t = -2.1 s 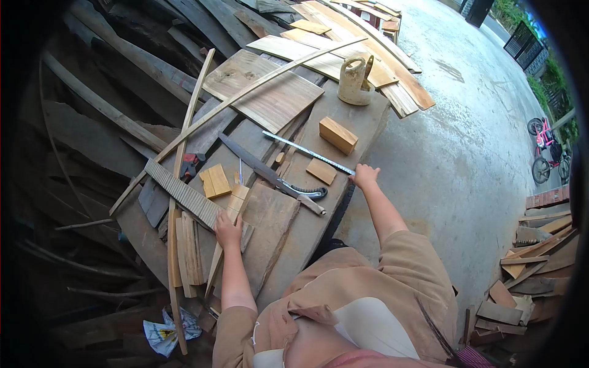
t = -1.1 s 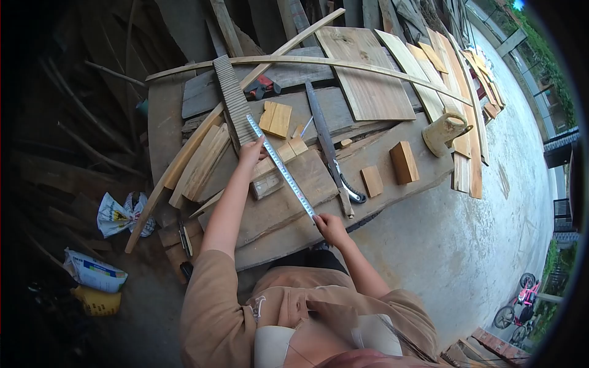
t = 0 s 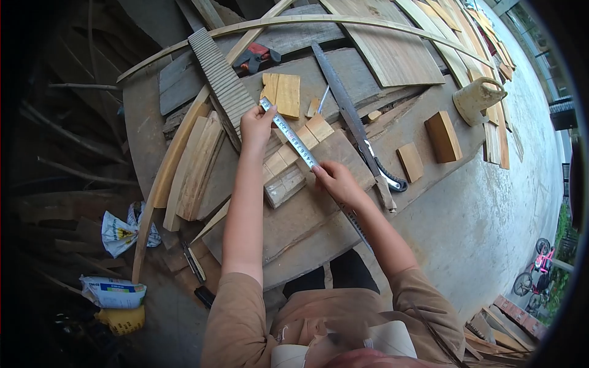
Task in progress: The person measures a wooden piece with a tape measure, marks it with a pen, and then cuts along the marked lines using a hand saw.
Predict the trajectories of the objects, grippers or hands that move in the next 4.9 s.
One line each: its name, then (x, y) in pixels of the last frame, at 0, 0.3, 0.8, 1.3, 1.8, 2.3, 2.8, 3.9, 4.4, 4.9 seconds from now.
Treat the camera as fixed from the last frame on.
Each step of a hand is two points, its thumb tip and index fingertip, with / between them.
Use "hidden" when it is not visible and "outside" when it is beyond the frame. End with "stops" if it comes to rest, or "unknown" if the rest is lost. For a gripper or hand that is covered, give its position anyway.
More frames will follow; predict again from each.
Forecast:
white tape measure strip: (314, 167) (308, 158) (303, 150) (297, 150) stops
left hand: (275, 104)/(276, 110) (265, 98)/(264, 103) (276, 95)/(275, 114) (284, 129)/(272, 129) stops
right hand: (313, 168)/(314, 175) (311, 162)/(311, 170) (306, 154)/(306, 160) (303, 155)/(304, 164) (306, 156)/(305, 163) (304, 154)/(303, 163) stops

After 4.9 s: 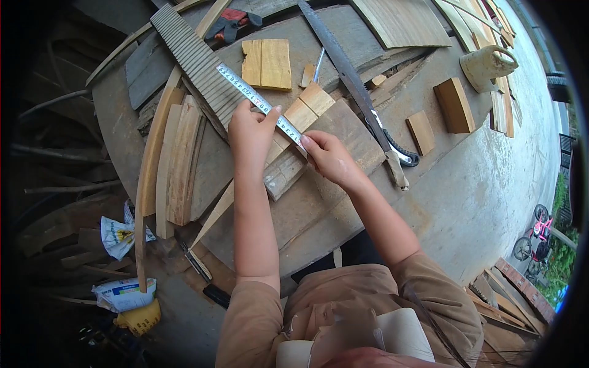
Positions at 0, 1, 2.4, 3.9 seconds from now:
white tape measure strip: (291, 132) (292, 136) (292, 136) (319, 147)
tapered wooden piece with marked lines: (277, 144) (274, 147) (274, 147) (260, 150)
left hand: (277, 110)/(263, 112) (275, 108)/(269, 111) (273, 109)/(270, 111) (264, 116)/(248, 113)
right hand: (301, 136)/(298, 146) (302, 138)/(297, 143) (303, 138)/(299, 143) (338, 173)/(335, 150)

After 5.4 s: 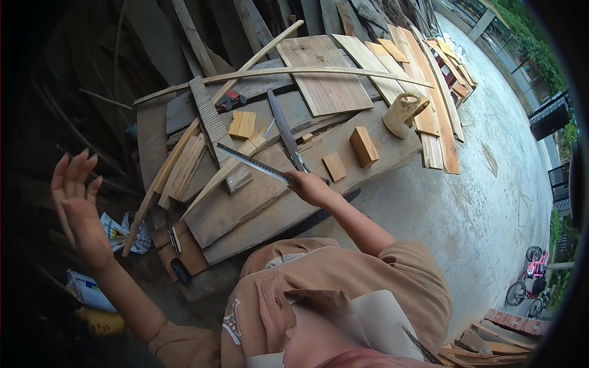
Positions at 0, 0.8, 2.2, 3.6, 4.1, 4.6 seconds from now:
white tape measure strip: (274, 173) (238, 204) (224, 185) stops
left hand: (66, 215)/(68, 169) (178, 235)/(176, 235) (178, 233)/(180, 232) (172, 229)/(176, 228) stops
right hand: (290, 188)/(287, 175) (232, 212)/(226, 205) (250, 157)/(246, 154) (248, 154)/(252, 160) stops

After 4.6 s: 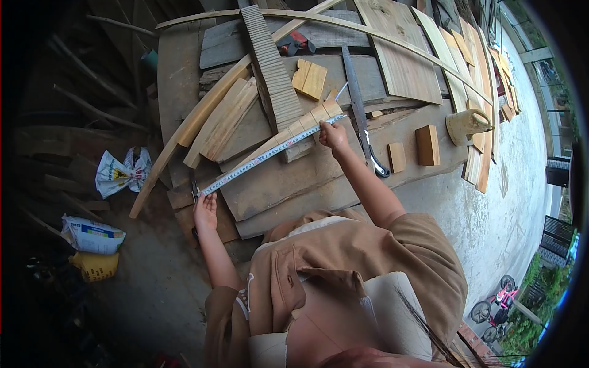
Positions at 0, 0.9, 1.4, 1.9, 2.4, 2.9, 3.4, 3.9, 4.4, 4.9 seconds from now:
white tape measure strip: (275, 150) (275, 151) (278, 151) (274, 155) (270, 159) (270, 161) (277, 156) (279, 156) (280, 157) (275, 160)
left hand: (201, 193)/(205, 193) (200, 195)/(204, 194) (203, 191)/(206, 194) (207, 194)/(210, 197) (207, 196)/(211, 199) (207, 199)/(199, 194) (223, 197)/(217, 185) (224, 193)/(223, 189) (223, 194)/(221, 187) (226, 206)/(220, 191)

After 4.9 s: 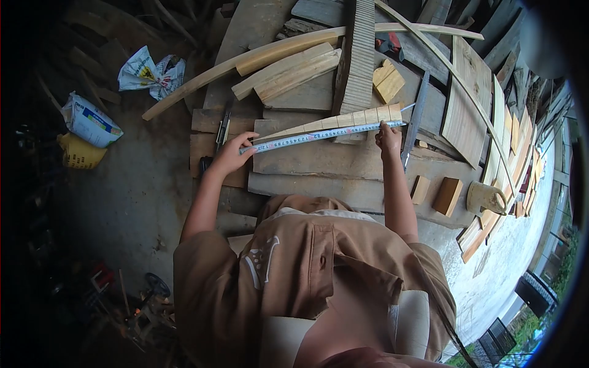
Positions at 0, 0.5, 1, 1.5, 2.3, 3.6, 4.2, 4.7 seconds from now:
left hand: (256, 152)/(257, 134) (253, 150)/(255, 140) (251, 149)/(255, 146) (251, 149)/(255, 147) unknown

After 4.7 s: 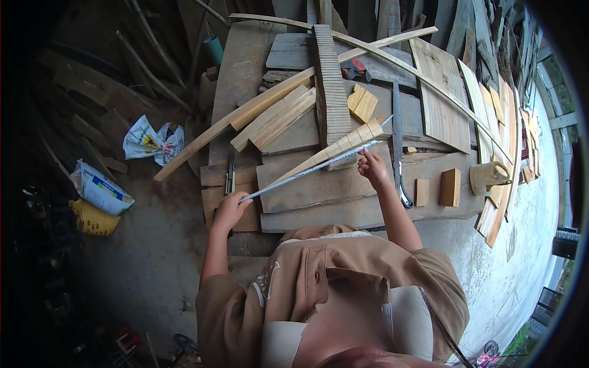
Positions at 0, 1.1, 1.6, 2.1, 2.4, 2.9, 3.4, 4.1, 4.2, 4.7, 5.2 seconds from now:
white tape measure strip: (313, 168) (266, 108) (269, 104) (266, 111) stops
thin hand saw with wooden handle: hidden (397, 167) (397, 179) (394, 175) (395, 167) (367, 127) (346, 126) (351, 122) (355, 132) stops
left hand: (250, 202)/(247, 194) (251, 161)/(247, 162) (268, 152)/(263, 147) (358, 147)/(352, 129) (347, 151)/(340, 133) (358, 146)/(344, 121) (344, 151)/(335, 133) (352, 143)/(344, 126) stops
right hand: (365, 148)/(360, 154) (397, 173)/(395, 174) (396, 195)/(403, 197) (397, 198)/(404, 196) (394, 199)/(402, 201) (375, 159)/(376, 160) (358, 153)/(362, 155) (363, 152)/(365, 156) (367, 162)/(369, 165) stops

